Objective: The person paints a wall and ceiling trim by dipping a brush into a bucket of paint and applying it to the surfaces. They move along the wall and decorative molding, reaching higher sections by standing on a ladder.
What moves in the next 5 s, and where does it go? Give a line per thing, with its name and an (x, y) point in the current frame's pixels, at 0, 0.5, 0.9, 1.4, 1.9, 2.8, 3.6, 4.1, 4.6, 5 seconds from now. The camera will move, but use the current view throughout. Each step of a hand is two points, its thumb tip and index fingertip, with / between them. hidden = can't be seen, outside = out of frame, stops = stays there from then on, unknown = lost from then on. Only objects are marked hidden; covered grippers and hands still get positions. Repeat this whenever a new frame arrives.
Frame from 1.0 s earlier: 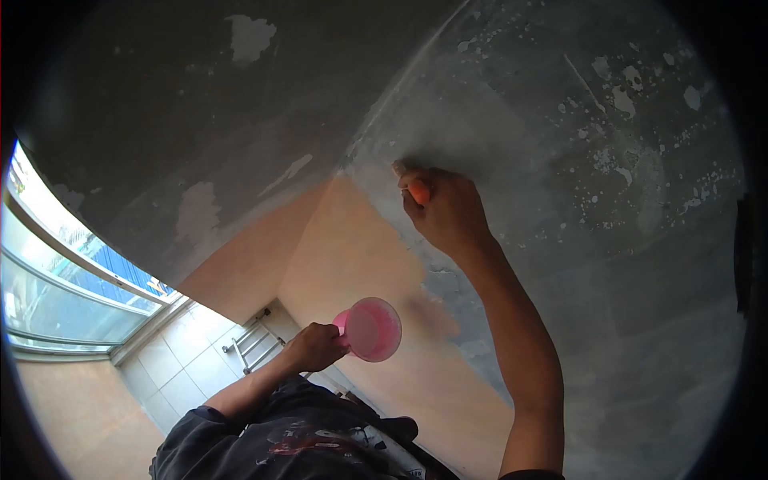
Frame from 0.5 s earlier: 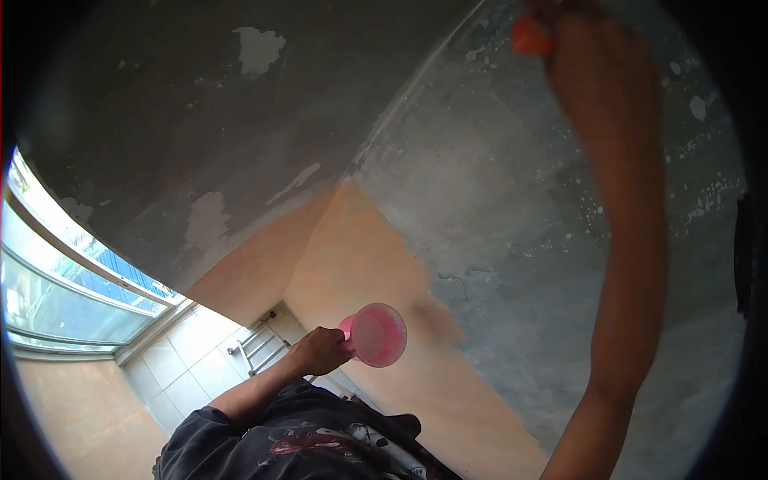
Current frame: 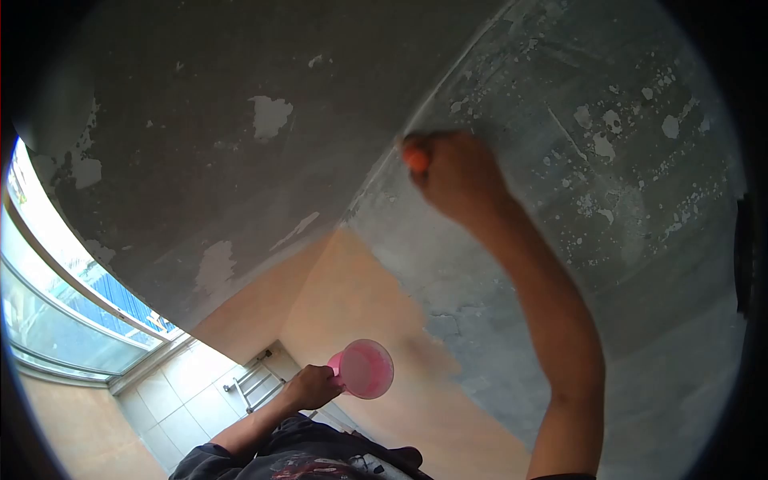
paintbrush with orange handle: (419, 151) (468, 81) (416, 148) (469, 89) (545, 56) (492, 235) (409, 273) (438, 247) (478, 212) hidden
pink plastic scoop cup: (364, 368) (365, 371) (364, 376) (370, 377) (370, 381) (375, 388) (375, 396) (387, 394) (388, 391) (383, 382)
left hand: (343, 386)/(328, 384) (343, 390)/(330, 386) (343, 394)/(329, 390) (349, 397)/(334, 390) (350, 399)/(334, 393) (351, 402)/(336, 397) (352, 409)/(338, 404) (364, 407)/(348, 400) (364, 408)/(347, 398) (354, 398)/(351, 395)
right hand: (410, 155)/(409, 150) (447, 102)/(453, 94) (410, 151)/(408, 142) (458, 106)/(454, 100) (545, 74)/(545, 60) (492, 241)/(481, 227) (404, 295)/(406, 288) unknown

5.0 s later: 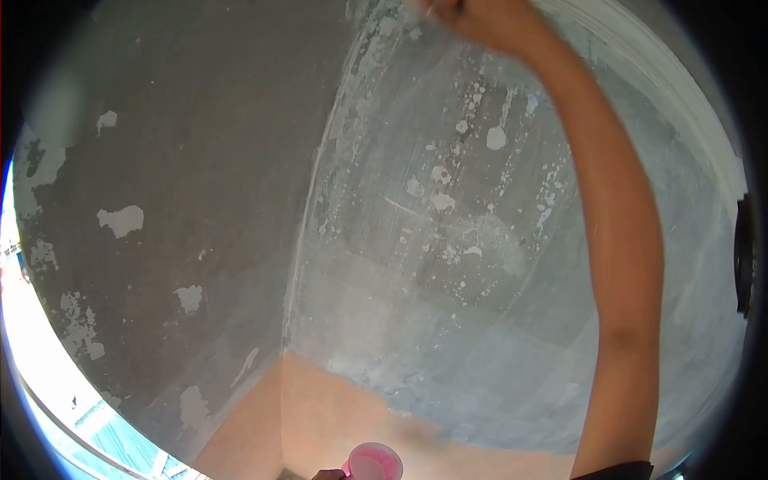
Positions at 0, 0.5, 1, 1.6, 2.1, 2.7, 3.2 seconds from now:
paintbrush with orange handle: (439, 6) (409, 257) (400, 166) (385, 61) (328, 324) (377, 336) (421, 344)
right hand: (451, 6)/outside (413, 278)/(406, 274) (464, 3)/outside (398, 67)/(381, 55) (330, 347)/(328, 343) unknown

